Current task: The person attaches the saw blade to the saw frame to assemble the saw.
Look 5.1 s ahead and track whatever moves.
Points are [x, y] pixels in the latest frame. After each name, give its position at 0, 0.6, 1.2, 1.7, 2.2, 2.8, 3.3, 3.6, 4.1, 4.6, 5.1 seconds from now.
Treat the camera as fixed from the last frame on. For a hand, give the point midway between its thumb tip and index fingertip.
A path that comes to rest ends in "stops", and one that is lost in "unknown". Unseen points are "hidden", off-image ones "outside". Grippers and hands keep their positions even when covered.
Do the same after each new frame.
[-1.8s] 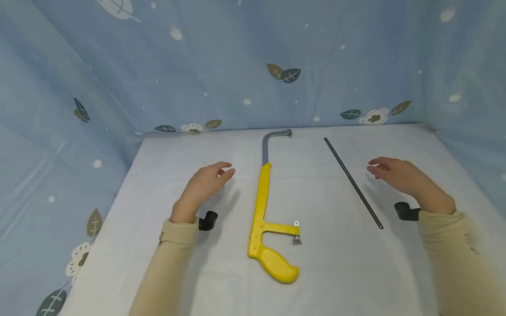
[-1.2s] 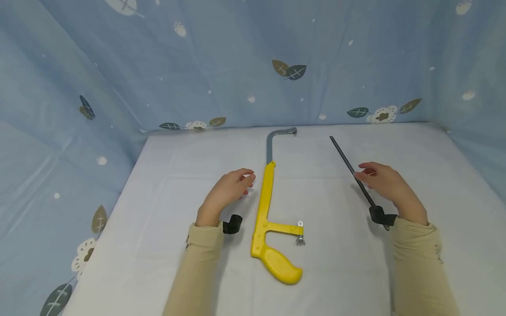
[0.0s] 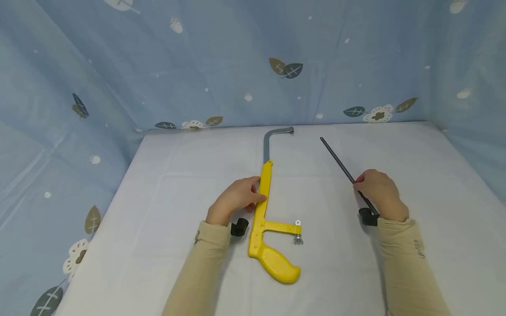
thin metal saw blade: [351, 179] [349, 179] [341, 149] [325, 157] [305, 167] [301, 171] stops
right hand: [358, 188] [356, 186] [345, 161] [325, 159] [306, 169] [302, 174] stops

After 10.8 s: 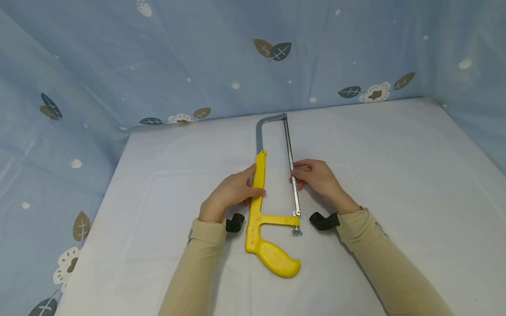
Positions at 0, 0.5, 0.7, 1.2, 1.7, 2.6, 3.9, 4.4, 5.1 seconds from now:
right hand: [291, 169] [290, 169] [291, 170] [296, 166] [293, 174] [296, 232] [302, 244] [302, 242] [298, 241]

